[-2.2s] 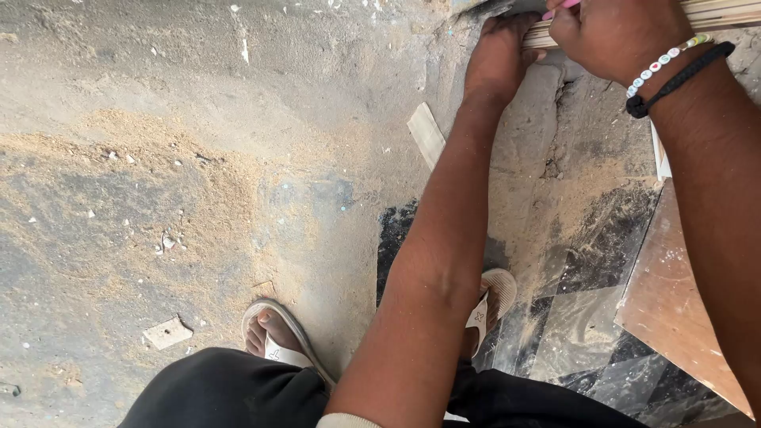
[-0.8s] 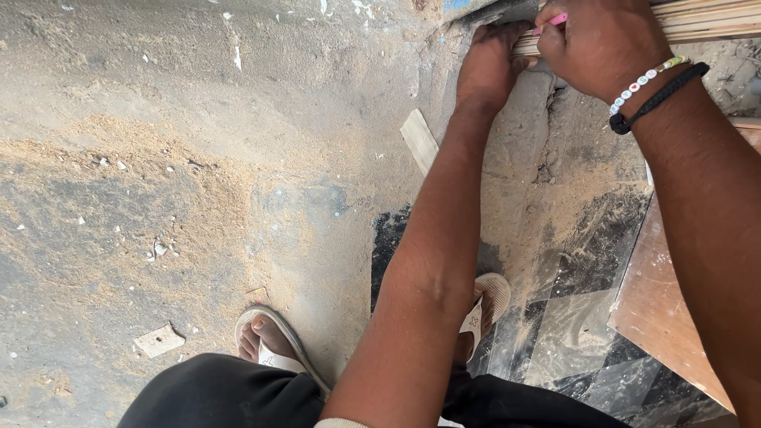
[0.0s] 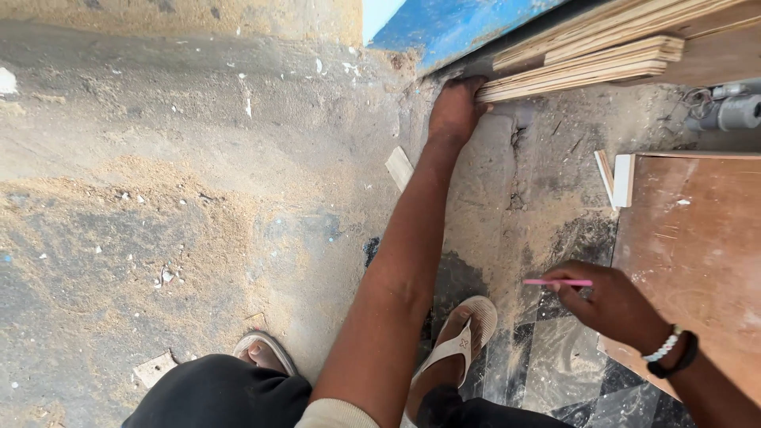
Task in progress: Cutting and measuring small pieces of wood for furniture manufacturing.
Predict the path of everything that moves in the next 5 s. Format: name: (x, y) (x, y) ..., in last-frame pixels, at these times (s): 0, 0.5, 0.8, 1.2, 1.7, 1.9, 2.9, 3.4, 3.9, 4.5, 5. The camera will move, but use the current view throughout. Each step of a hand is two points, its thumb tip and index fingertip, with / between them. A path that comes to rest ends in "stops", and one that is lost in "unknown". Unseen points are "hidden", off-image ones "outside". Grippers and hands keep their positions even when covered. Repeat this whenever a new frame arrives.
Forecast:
plywood strip with white laminate face: (577, 73) (581, 66) (586, 71) (578, 97) (160, 241) hidden hidden hidden hidden hidden hidden
pink pencil: (558, 282) (528, 261) (537, 222) (556, 214) (288, 159) hidden hidden hidden hidden hidden hidden
left hand: (490, 108)/(485, 77) (491, 98)/(490, 72) (495, 94)/(492, 67) (485, 134)/(481, 104) outside unknown
right hand: (555, 290)/(544, 279) (528, 267)/(519, 263) (542, 225)/(528, 226) (543, 213)/(537, 219) (177, 304)/(224, 190) unknown

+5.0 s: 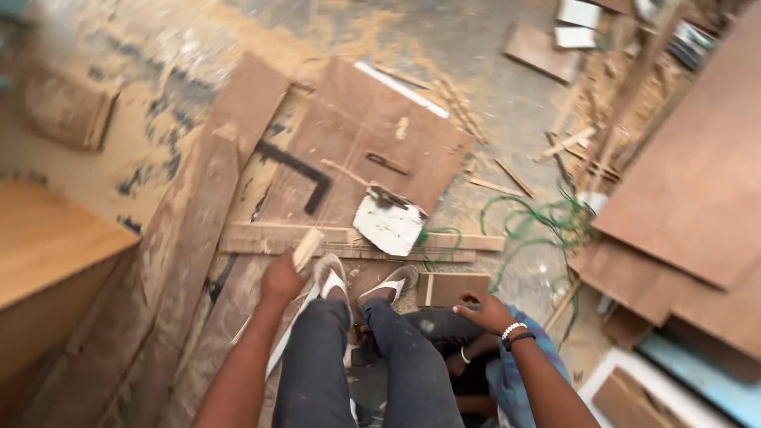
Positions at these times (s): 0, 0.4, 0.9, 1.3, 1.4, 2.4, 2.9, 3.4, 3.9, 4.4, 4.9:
plywood strip with white laminate face: (297, 257) (295, 288) (306, 240) (303, 245) (308, 247) (312, 245) (313, 240) (306, 244) (308, 251) (308, 243) (340, 183)
green circular saw with white base plate: (389, 222) (389, 222) (398, 209) (378, 189) (381, 190) (366, 198) (366, 198) (366, 198) (366, 198) (374, 192) (378, 191)
black metal try square: (302, 169) (302, 169) (302, 169) (302, 169) (302, 169) (299, 167) (302, 202) (283, 234) (266, 245) stops
left hand: (310, 269)/(295, 253) (310, 268)/(297, 266) (312, 235)/(300, 232) (309, 230)/(296, 230) (316, 234)/(303, 228) (319, 241)/(302, 235) (318, 245)/(304, 237) (319, 265)/(300, 254) (289, 268)/(276, 266) (315, 261)/(298, 255) (338, 201)/(328, 190)
right hand: (457, 310)/(464, 296) (427, 254)/(442, 231) (424, 223)/(430, 220) (397, 205)/(399, 200) (396, 207)/(401, 203) (327, 195)/(316, 191) (329, 229)/(320, 224) (311, 259)/(304, 256) (400, 237)/(406, 223) (393, 225)/(400, 199) (397, 222)/(397, 204)

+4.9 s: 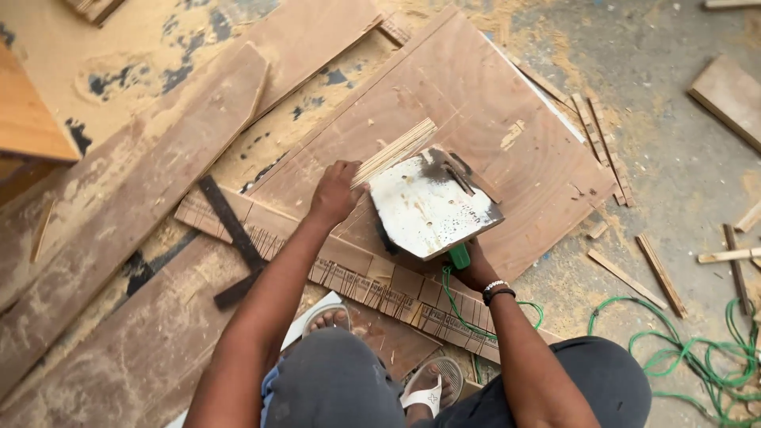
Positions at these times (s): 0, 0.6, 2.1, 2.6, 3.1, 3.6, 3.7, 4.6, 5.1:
plywood strip with white laminate face: (380, 160) (411, 166) (413, 167) (415, 165) (414, 168) (414, 172) (414, 173) (423, 177) (427, 193)
left hand: (367, 189)/(357, 167) (394, 176)/(392, 165) (399, 177)/(391, 168) (398, 177)/(391, 168) (398, 180)/(391, 173) (401, 185)/(393, 177) (402, 186)/(394, 176) (407, 190)/(400, 182) (413, 206)/(408, 195)
right hand: (443, 265)/(451, 237) (436, 266)/(455, 233) (433, 257)/(446, 228) (433, 256)/(446, 230) (431, 258)/(447, 229) (427, 266)/(455, 225) (426, 269)/(455, 227) (430, 265)/(452, 231) (432, 264)/(453, 231)

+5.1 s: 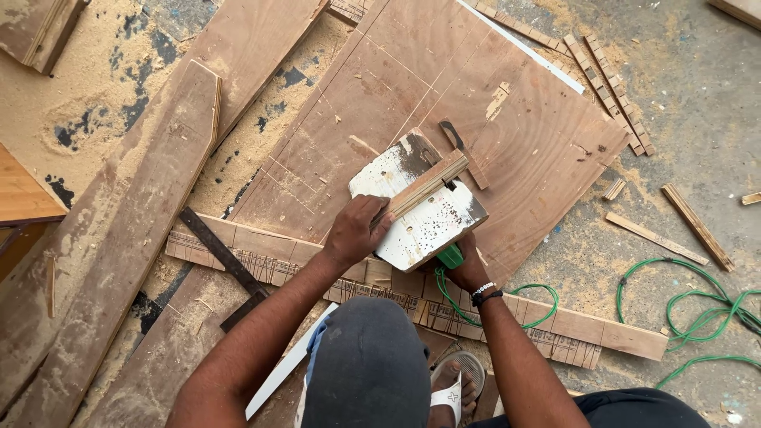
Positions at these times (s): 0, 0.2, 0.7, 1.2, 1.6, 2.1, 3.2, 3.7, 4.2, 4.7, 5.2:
plywood strip with white laminate face: (405, 199) (436, 228) (374, 174) (369, 161) (368, 166) (377, 169) (384, 171) (385, 187) (347, 173) (307, 200) (310, 202)
green circular saw with white base plate: (417, 202) (410, 198) (415, 205) (400, 208) (402, 214) (410, 214) (416, 204) (426, 199) (419, 199) (426, 166) (426, 166)
small plywood block: hidden hidden hidden hidden hidden hidden hidden (435, 146) (443, 128) (443, 128) (494, 127)
left hand: (392, 215)/(386, 203) (412, 239)/(406, 227) (371, 186)/(361, 171) (372, 167)/(365, 161) (377, 172)/(360, 162) (380, 177)/(366, 167) (385, 185)/(372, 172) (391, 193)/(378, 180) (347, 187)/(339, 180) (300, 188)/(301, 192) (305, 192)/(301, 191)
right hand: (434, 262)/(450, 224) (434, 261)/(453, 221) (430, 253)/(444, 218) (429, 260)/(453, 217) (427, 256)/(445, 218) (427, 256)/(439, 224) (426, 256)/(442, 218) (428, 256)/(440, 222) (428, 253)/(437, 222) (491, 188)/(505, 167) (486, 143)/(500, 116)

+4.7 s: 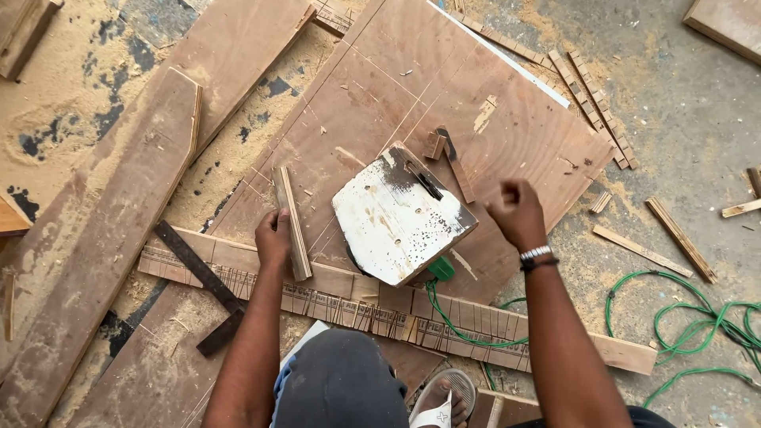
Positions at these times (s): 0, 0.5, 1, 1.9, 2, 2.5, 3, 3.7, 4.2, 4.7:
plywood strip with white laminate face: (293, 224) (297, 227) (310, 211) stops
small plywood block: (434, 146) (484, 149) (521, 246) (453, 261) (459, 262) (457, 262) (468, 256) (450, 259) (458, 261) (471, 247)
left hand: (286, 209)/(286, 213) (290, 213)/(286, 212) (295, 193)/(285, 186) (448, 282)/(462, 235) (450, 281)/(464, 236) (454, 285)/(466, 237) (463, 289)/(455, 238) (459, 269)/(438, 243) (479, 285)/(456, 246) (481, 276)/(462, 235)
right hand: (481, 210)/(496, 189) (476, 165)/(490, 138) (521, 271)/(526, 219) (477, 274)/(471, 227) (480, 278)/(468, 228) (467, 292)/(470, 246) (473, 281)/(484, 233) (479, 266)/(467, 252) (454, 295)/(461, 284) (507, 299)/(494, 279)

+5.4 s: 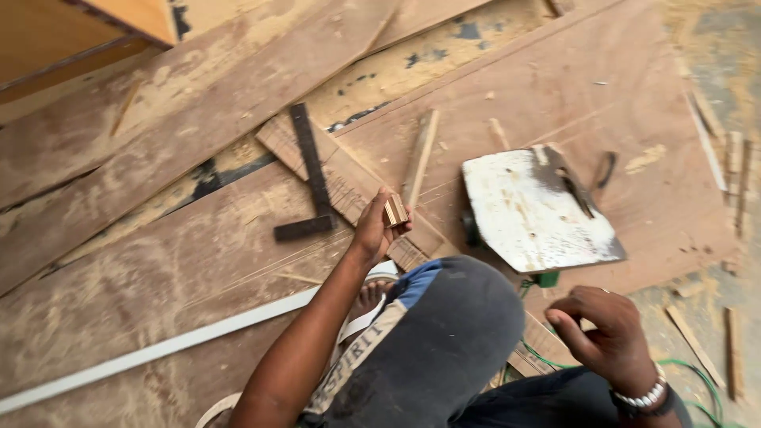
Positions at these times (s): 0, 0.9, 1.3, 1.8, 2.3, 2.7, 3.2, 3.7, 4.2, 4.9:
green circular saw with white base plate: (540, 209) (552, 213) (536, 214) (524, 216) (520, 216) stops
small plywood block: (395, 210) (514, 165) (523, 156) (541, 152) (548, 154) (549, 157) (552, 163) (557, 169) (562, 173) (529, 158)
left hand: (382, 187)/(397, 194) (512, 161)/(512, 142) (534, 169)/(529, 140) (536, 166)/(537, 133) (542, 170)/(537, 143) (543, 172)/(538, 145) (547, 179)/(540, 151) (551, 187)/(545, 157) (556, 191)/(550, 161) (523, 156)/(521, 150)
right hand: (552, 310)/(560, 312) (546, 287)/(558, 265) (509, 274)/(525, 250) (494, 277)/(527, 247) (488, 277)/(515, 246) (487, 278)/(518, 245) stops

